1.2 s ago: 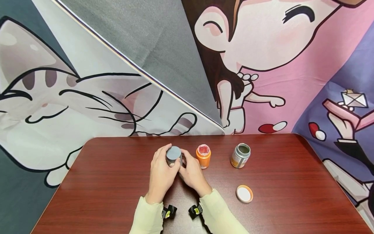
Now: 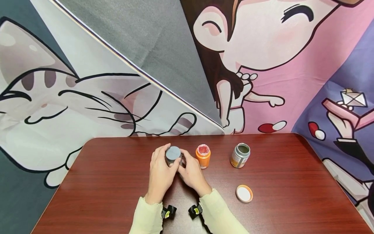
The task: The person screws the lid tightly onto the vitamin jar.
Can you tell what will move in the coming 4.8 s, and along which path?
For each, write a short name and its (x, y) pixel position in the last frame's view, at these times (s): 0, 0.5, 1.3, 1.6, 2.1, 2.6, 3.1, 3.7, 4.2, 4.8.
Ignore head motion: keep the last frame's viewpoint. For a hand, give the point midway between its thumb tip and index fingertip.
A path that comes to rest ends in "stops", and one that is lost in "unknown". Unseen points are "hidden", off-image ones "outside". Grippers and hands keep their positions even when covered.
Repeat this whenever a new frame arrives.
left hand: (174, 152) (174, 152) (173, 151) (176, 152) (195, 165) (207, 180) (211, 190) (214, 195) (212, 199) (207, 194)
right hand: (175, 157) (175, 157) (182, 151) (191, 146) (205, 144) (203, 148) (202, 150) stops

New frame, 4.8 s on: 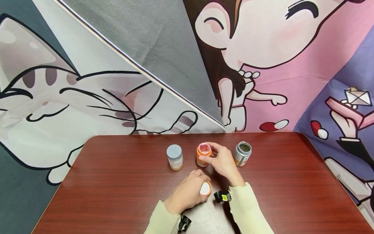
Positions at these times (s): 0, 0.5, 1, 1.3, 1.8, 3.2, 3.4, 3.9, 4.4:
orange jar lid: (206, 189) (201, 182) (199, 170) (200, 163) (199, 154) (205, 145) stops
left hand: (208, 192) (203, 184) (202, 171) (204, 163) (204, 153) (207, 150) (206, 148) stops

